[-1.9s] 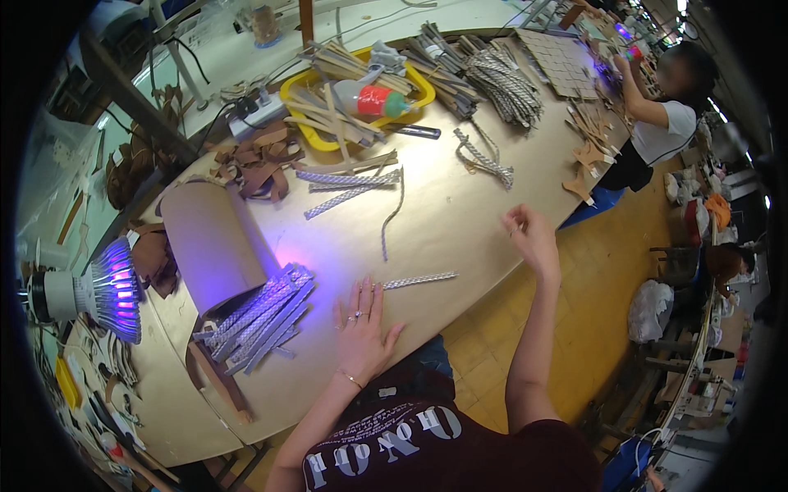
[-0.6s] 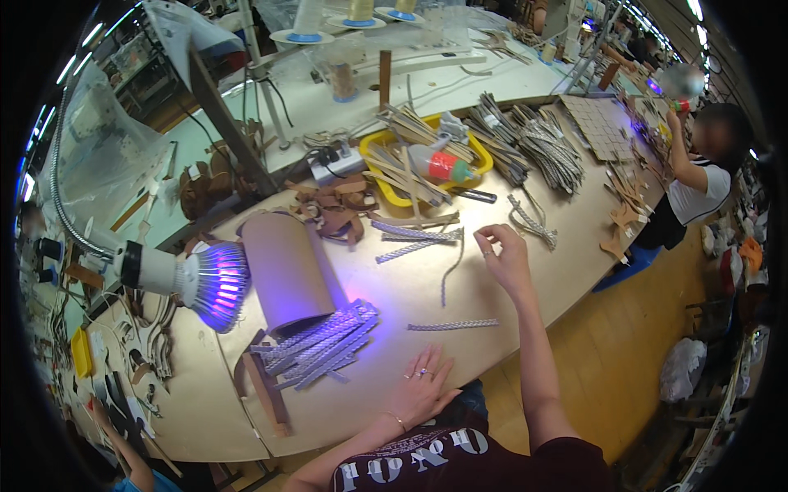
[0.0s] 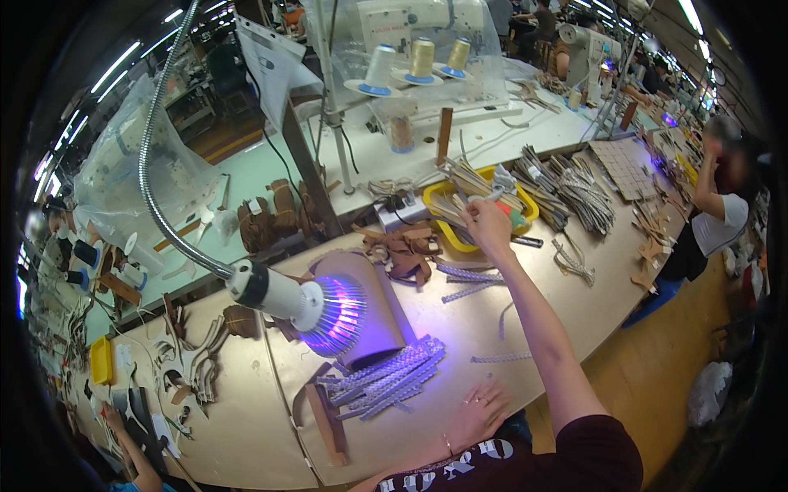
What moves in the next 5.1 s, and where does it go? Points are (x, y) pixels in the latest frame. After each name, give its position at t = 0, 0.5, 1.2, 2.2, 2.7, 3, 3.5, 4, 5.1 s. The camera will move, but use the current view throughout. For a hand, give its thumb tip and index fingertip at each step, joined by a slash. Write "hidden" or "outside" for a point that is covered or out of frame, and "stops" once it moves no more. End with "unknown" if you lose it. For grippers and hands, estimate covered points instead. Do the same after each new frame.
grey adhesive strip: (483, 204) (474, 371) (452, 353) (459, 357) (471, 361) (476, 363) (524, 344) (587, 333) (585, 329)
tan backing paper strip: hidden hidden hidden hidden (408, 367) (436, 367) (458, 393) (404, 398) hidden
left hand: (504, 413)/(508, 395) (433, 349)/(428, 335) (441, 360)/(443, 348) (436, 360)/(439, 355) (391, 364)/(396, 363) (415, 362)/(423, 363) (406, 403)/(415, 407) (378, 387)/(386, 389) (411, 357)/(436, 363)
right hand: (462, 211)/(472, 208) (448, 352)/(444, 350) (458, 361)/(457, 357) (469, 363)/(469, 362) (657, 317)/(652, 315) (523, 360)/(515, 363) (522, 331)/(505, 320) (578, 317)/(584, 316) (491, 231)/(497, 229)

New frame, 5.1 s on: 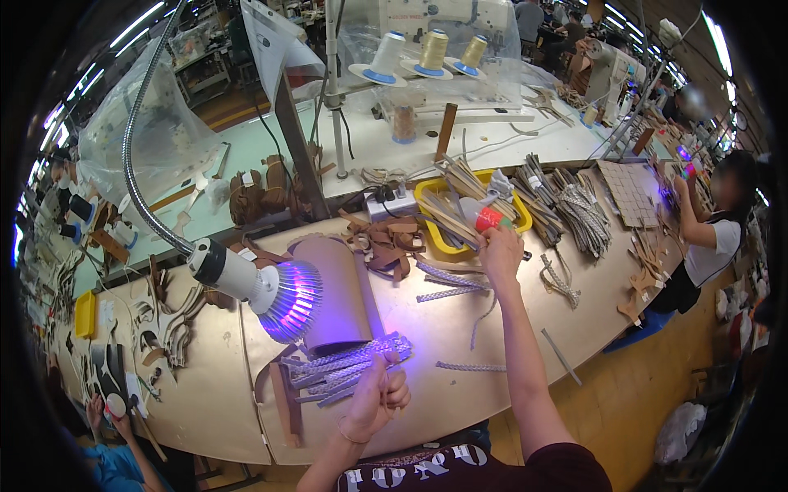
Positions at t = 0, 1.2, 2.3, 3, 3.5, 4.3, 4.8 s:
grey adhesive strip: (483, 234) (430, 362) (451, 378) (484, 399) (559, 389) (539, 384) (539, 384)
tan backing paper strip: hidden hidden (540, 376) (489, 363) (442, 354) (413, 382) (403, 409)
left hand: (374, 353)/(398, 362) (423, 375)/(434, 353) (391, 356)/(402, 363) (470, 391)/(476, 387) (435, 377)/(439, 366) (421, 382)/(421, 357) (414, 409)/(414, 413)
right hand: (480, 236)/(486, 234) (444, 374)/(442, 366) (588, 380)/(580, 385) (488, 402)/(471, 403) (536, 359)/(543, 372) (492, 324)/(487, 314) (431, 356)/(429, 345)

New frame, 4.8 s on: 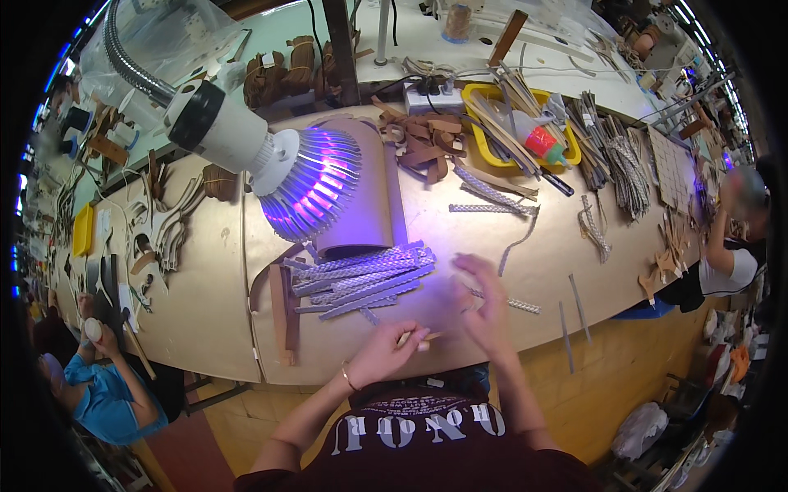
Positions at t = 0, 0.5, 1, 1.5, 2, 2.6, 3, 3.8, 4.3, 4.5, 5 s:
grey adhesive strip: hidden (517, 130) (458, 279) (486, 297) (477, 291) (477, 290) (471, 289) (484, 330) (597, 330) (583, 323) (584, 327)
tan backing paper strip: (421, 338) (439, 331) (439, 331) hidden hidden hidden hidden hidden hidden hidden hidden
tan backing paper strip: hidden hidden hidden hidden hidden hidden hidden (469, 299) (427, 326) (452, 342) (444, 352)
left hand: (424, 335)/(423, 338) (419, 339)/(427, 319) (416, 279)/(416, 254) (432, 293)/(437, 279) (442, 308)/(456, 293) (447, 303)/(460, 290) (449, 304)/(457, 289) (414, 281)/(427, 287) (410, 321)/(408, 320) (425, 341)/(425, 337) (408, 330)/(404, 328)
right hand: (458, 277)/(457, 264) (504, 145)/(508, 142) (475, 293)/(473, 295) (479, 302)/(483, 289) (473, 312)/(471, 307) (473, 307)/(470, 303) (464, 309)/(466, 298) (505, 351)/(498, 338) (587, 313)/(597, 294) (564, 302)/(586, 287) (572, 303)/(607, 308)

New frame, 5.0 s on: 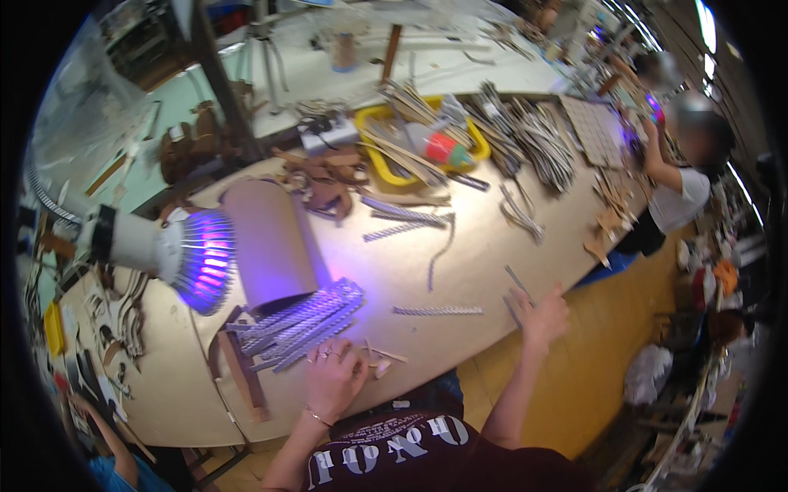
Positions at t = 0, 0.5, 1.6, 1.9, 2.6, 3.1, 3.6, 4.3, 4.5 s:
grey adhesive strip: hidden (404, 153) (333, 282) (335, 279) (372, 316) (367, 317) (361, 328) (445, 346) (595, 294)
tan backing paper strip: hidden hidden hidden hidden hidden hidden (346, 313) (334, 319) (273, 329)
left hand: (360, 363)/(355, 362) (316, 355)/(321, 348) (325, 290)/(315, 276) (356, 306)/(358, 299) (362, 325)/(360, 309) (361, 323)/(355, 310) (340, 312)/(348, 310) (269, 304)/(280, 298) (277, 318)/(286, 317)
right hand: (520, 291)/(558, 284) (415, 164)/(424, 157) (377, 288)/(381, 284) (379, 314)/(374, 312) (383, 323)/(381, 318) (375, 330)/(373, 317) (369, 343)/(372, 324) (550, 356)/(538, 346) (600, 290)/(594, 283)

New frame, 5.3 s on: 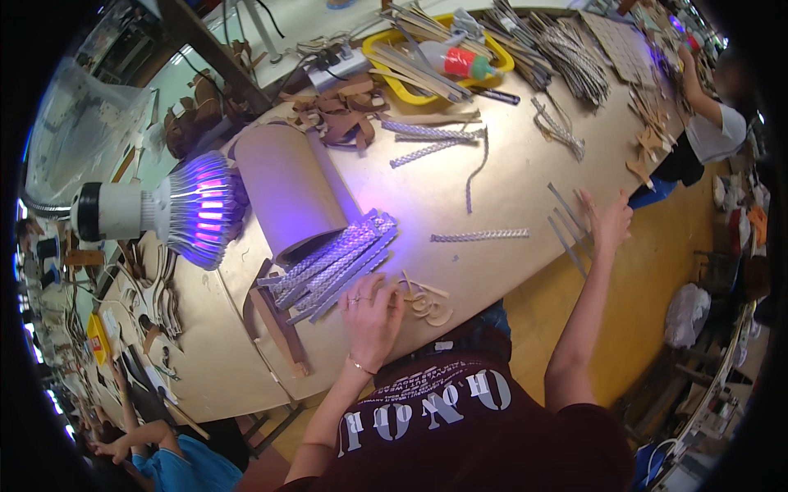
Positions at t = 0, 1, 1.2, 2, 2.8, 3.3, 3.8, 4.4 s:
grey adhesive strip: hidden (409, 72) (391, 88) (388, 234) (399, 239) (403, 237) (425, 257) (426, 290)
left hand: (394, 297)/(393, 292) (362, 277)/(357, 270) (366, 271)/(360, 263) (360, 232)/(351, 205) (387, 251)/(384, 227) (389, 253)/(389, 228) (377, 249)/(386, 234) (343, 249)/(359, 242)
right hand: (586, 193)/(622, 194) (405, 82)/(413, 76) (402, 83)/(410, 76) (400, 238)/(398, 234) (402, 252)/(403, 240) (403, 250)/(404, 240) (404, 265)/(404, 250) (457, 308)/(441, 291)

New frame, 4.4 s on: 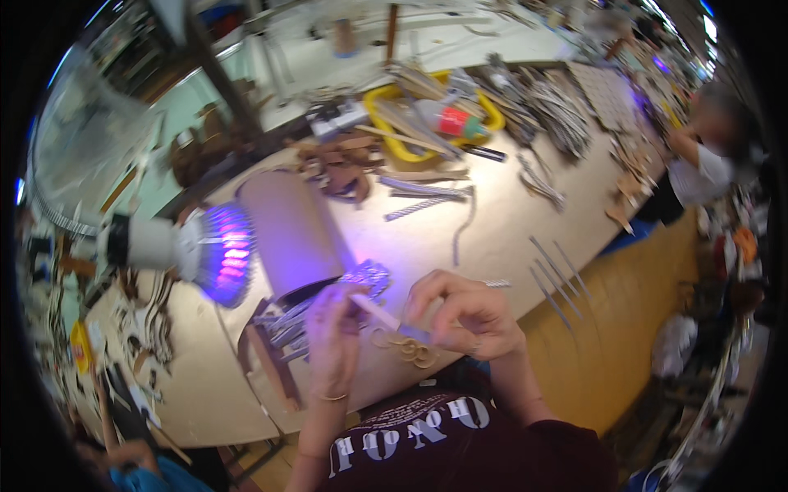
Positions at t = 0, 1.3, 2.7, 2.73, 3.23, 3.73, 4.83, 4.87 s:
grey adhesive strip: (419, 335) (579, 266) stops
grey adhesive strip: hidden hidden (383, 287) (379, 288) (407, 285) (425, 296) (424, 307) (423, 302)
tan backing paper strip: (374, 311) (395, 340) hidden hidden hidden hidden hidden hidden
left hand: (343, 295)/(357, 290) (380, 342)/(386, 332) (339, 291)/(341, 265) (342, 291)/(342, 266) (397, 296)/(406, 281) (404, 309)/(412, 289) stops
right hand: (446, 349)/(432, 335) (539, 199)/(548, 196) (416, 302)/(416, 302) (415, 302)/(415, 301) (426, 313)/(424, 307) stops

